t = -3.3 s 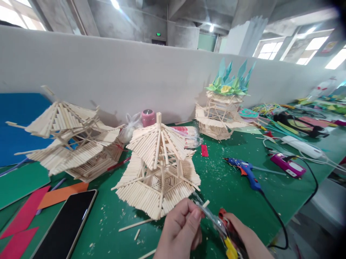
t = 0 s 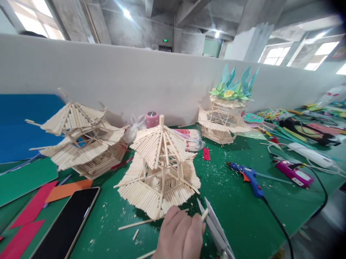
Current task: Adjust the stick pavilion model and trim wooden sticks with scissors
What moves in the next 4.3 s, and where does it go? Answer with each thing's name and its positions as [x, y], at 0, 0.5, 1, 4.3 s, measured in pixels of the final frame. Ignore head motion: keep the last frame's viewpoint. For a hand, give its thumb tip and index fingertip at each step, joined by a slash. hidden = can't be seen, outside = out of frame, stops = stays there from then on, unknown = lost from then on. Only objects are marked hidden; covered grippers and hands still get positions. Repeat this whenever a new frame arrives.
short wooden stick: [204, 215] [204, 217] [202, 209] [200, 209]
left hand: [197, 223]/[202, 221] [198, 224]/[204, 224] [198, 208]/[202, 223] [198, 208]/[201, 220]

